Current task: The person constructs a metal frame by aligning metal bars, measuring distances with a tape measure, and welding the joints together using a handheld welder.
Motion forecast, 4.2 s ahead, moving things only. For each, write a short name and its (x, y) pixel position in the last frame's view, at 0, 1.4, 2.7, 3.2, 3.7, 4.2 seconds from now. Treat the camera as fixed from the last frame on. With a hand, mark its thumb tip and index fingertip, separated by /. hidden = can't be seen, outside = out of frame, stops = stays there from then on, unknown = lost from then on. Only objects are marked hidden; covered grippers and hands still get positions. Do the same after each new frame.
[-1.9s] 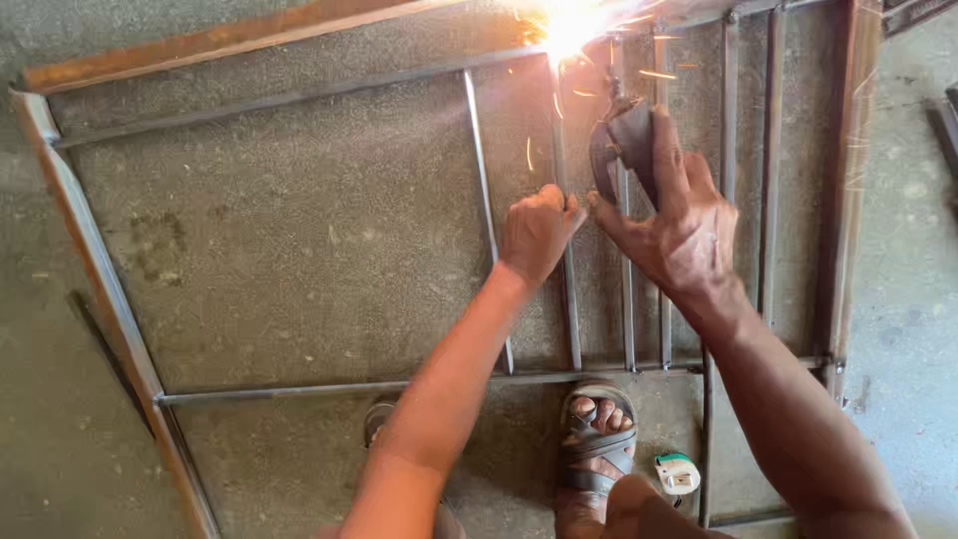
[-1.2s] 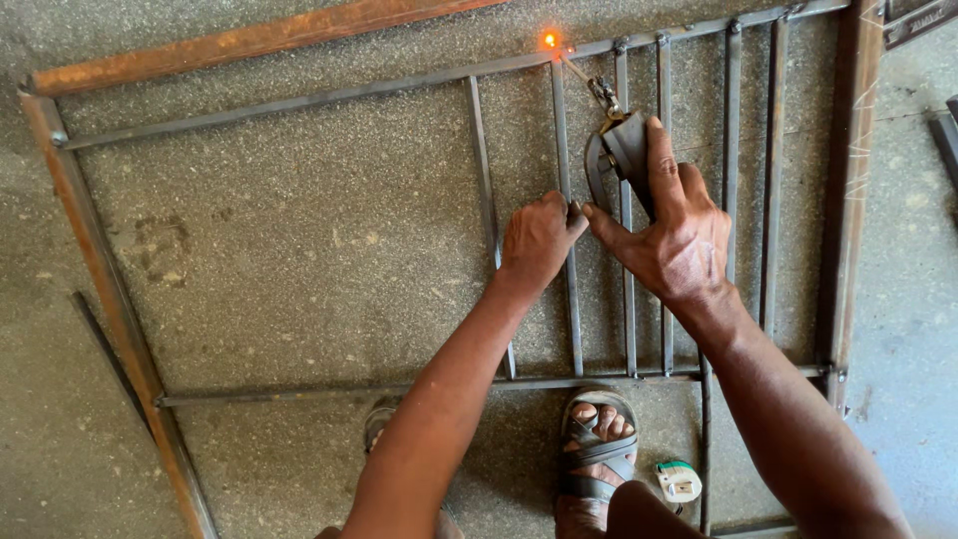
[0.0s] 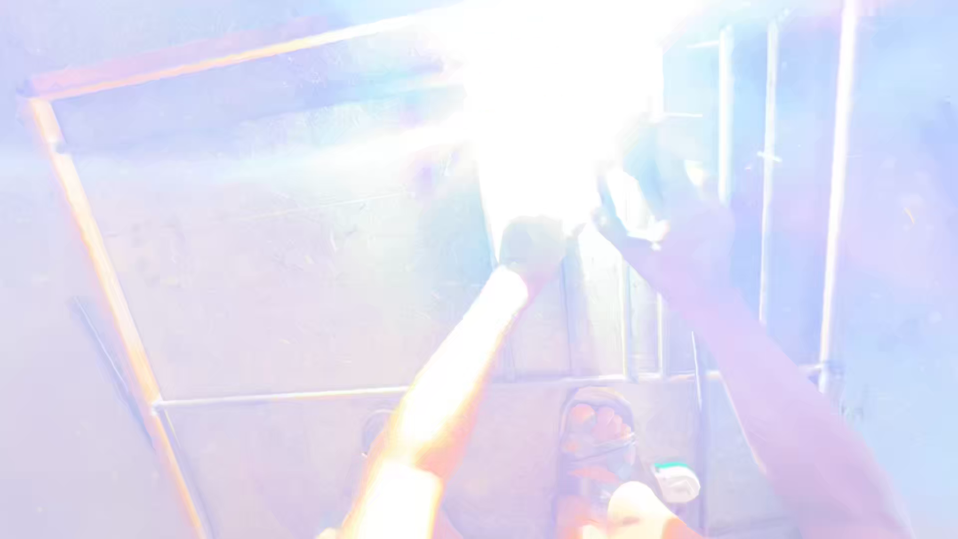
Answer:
black welding electrode holder: (636, 168) outside stops
green and white tape measure: (677, 479) (677, 479) (631, 407) (807, 355) stops
left hand: (582, 221)/(561, 223) (579, 226)/(564, 225) (611, 355)/(603, 375) (581, 294)/(569, 301) (589, 286)/(582, 290) (590, 288)/(582, 292)
right hand: (597, 207)/(672, 118) (865, 323)/(913, 297) (621, 390)/(628, 370) (776, 366)/(776, 350) (777, 348)/(768, 345) (775, 353)/(767, 349)

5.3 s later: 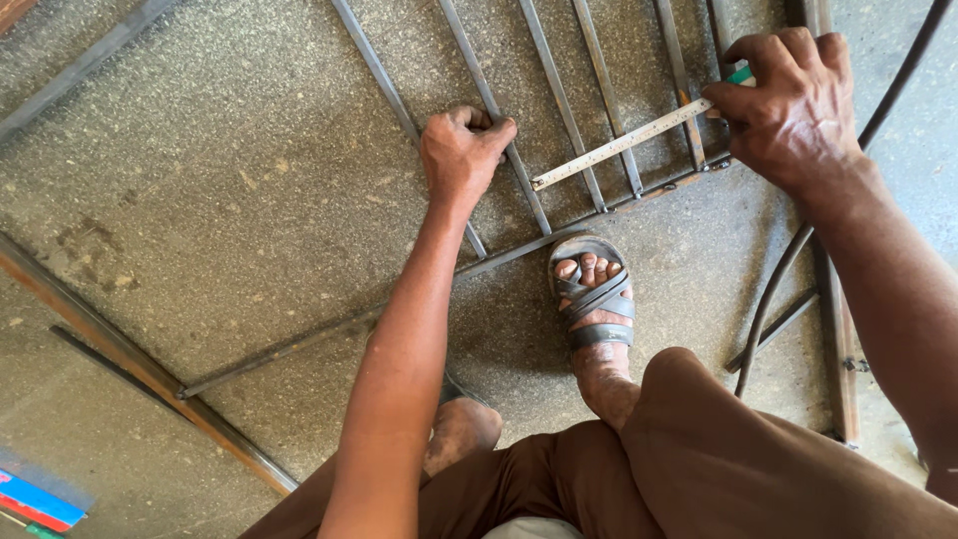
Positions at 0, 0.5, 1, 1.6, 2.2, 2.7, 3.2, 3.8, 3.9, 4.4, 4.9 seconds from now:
black welding electrode holder: outside outside outside outside outside outside (484, 376) (423, 400) (425, 401) (435, 390) (438, 392)
green and white tape measure: (741, 81) (756, 83) (643, 290) (692, 287) stops
left hand: (507, 125)/(495, 130) (510, 125)/(497, 128) (507, 125)/(495, 130) (509, 124)/(497, 127) (499, 122)/(485, 129) (501, 121)/(486, 127) (495, 122)/(475, 135) stops
right hand: (728, 110)/(717, 105) (727, 111)/(724, 106) (633, 281)/(630, 257) (556, 289)/(555, 256) outside (881, 99)/(914, 34) (655, 337)/(656, 281) (627, 337)/(626, 285) stops

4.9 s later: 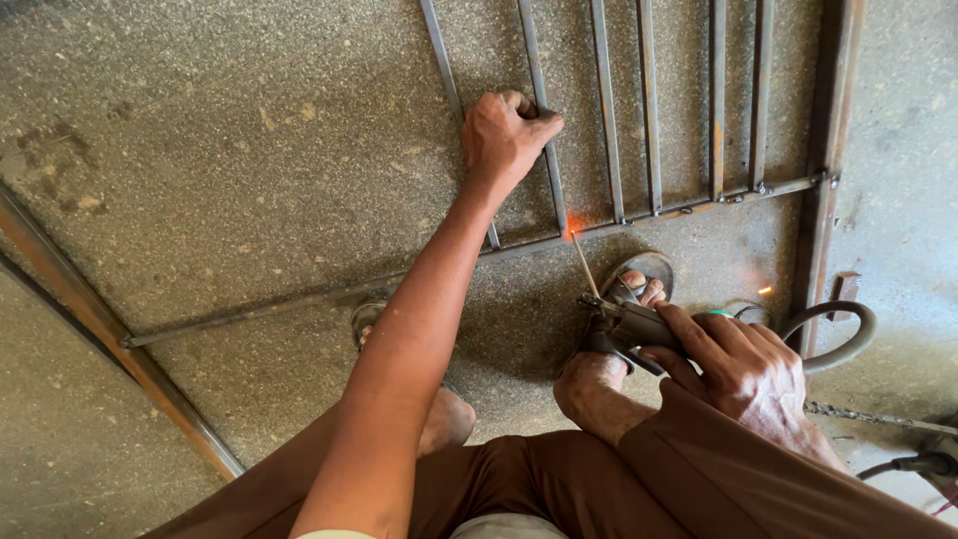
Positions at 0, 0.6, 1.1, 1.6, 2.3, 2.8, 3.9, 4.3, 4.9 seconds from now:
black welding electrode holder: (644, 325) (642, 326) (641, 329) (641, 327) (645, 327) (658, 324) outside outside outside
green and white tape measure: (720, 314) (720, 314) (720, 314) (720, 314) (720, 314) (720, 314) (720, 314) (720, 314) (691, 352)
left hand: (552, 123)/(534, 128) (554, 120)/(539, 125) (554, 118)/(535, 125) (553, 117)/(536, 124) (569, 114)/(553, 114) (564, 120)/(530, 137) (555, 124)/(542, 126) (557, 127)/(542, 129) (556, 156)/(534, 137)
right hand: (656, 361)/(666, 306) (655, 360)/(664, 306) (648, 358)/(665, 307) (651, 359)/(662, 306) (664, 359)/(669, 319) (674, 367)/(688, 307) (931, 89)/outside (915, 92)/outside (659, 353)/(700, 319)

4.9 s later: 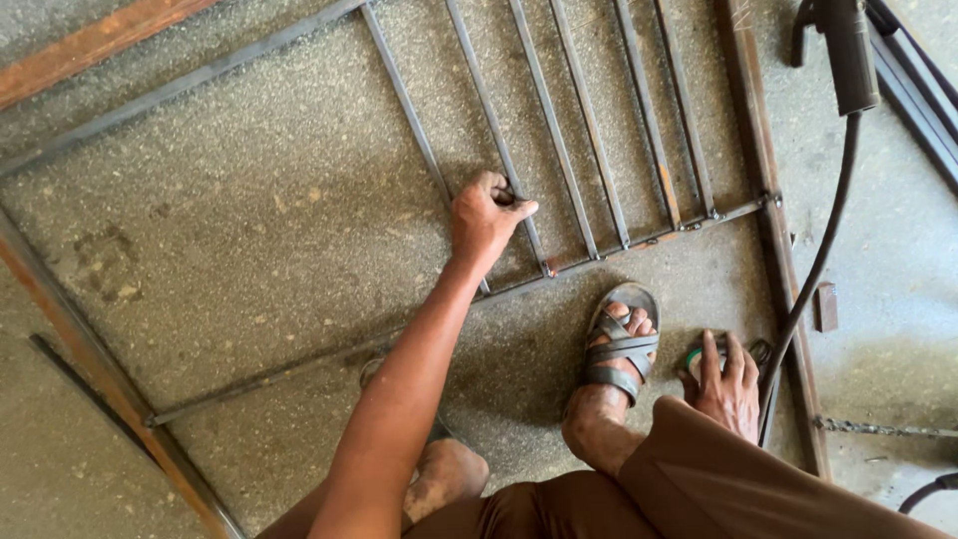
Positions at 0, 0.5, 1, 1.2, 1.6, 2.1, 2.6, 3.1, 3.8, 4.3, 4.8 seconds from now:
green and white tape measure: (704, 361) (607, 255) (764, 180) (781, 160) (801, 136) (834, 135) (819, 135) (824, 128) (775, 201) (696, 303) (899, 228)
left hand: (533, 205)/(510, 194) (574, 240)/(572, 243) (545, 197)/(542, 191) (551, 193)/(547, 197) (534, 199)/(529, 199) (529, 189)/(515, 197) (520, 190)/(508, 197) (508, 175)/(496, 184) (495, 191)/(481, 191) (490, 190)/(477, 192) (488, 183)/(470, 194)
right hand: (680, 370)/(710, 328) (597, 254)/(616, 218) (729, 192)/(711, 186) (761, 175)/(738, 169) (766, 157)/(753, 157) (801, 162)/(785, 160) (784, 162)/(767, 158) (784, 166)/(764, 153) (737, 218)/(739, 209) (663, 301)/(656, 277) (885, 205)/(877, 200)

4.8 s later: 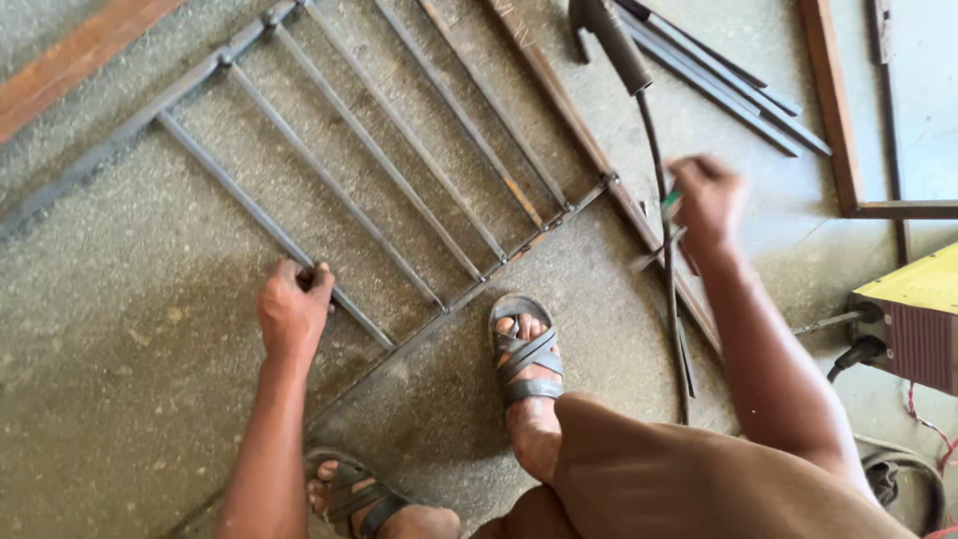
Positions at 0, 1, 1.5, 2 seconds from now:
green and white tape measure: (675, 202) (693, 272) (703, 310) (495, 334)
thin square steel bar: hidden (721, 32) (733, 115) (344, 200)
left hand: (328, 269)/(314, 285) (325, 265)/(309, 277) (361, 224)/(344, 237) (382, 207)/(377, 226)
right hand: (674, 176)/(669, 173) (782, 149)/(786, 150) (688, 271)/(678, 265) (441, 306)/(445, 275)

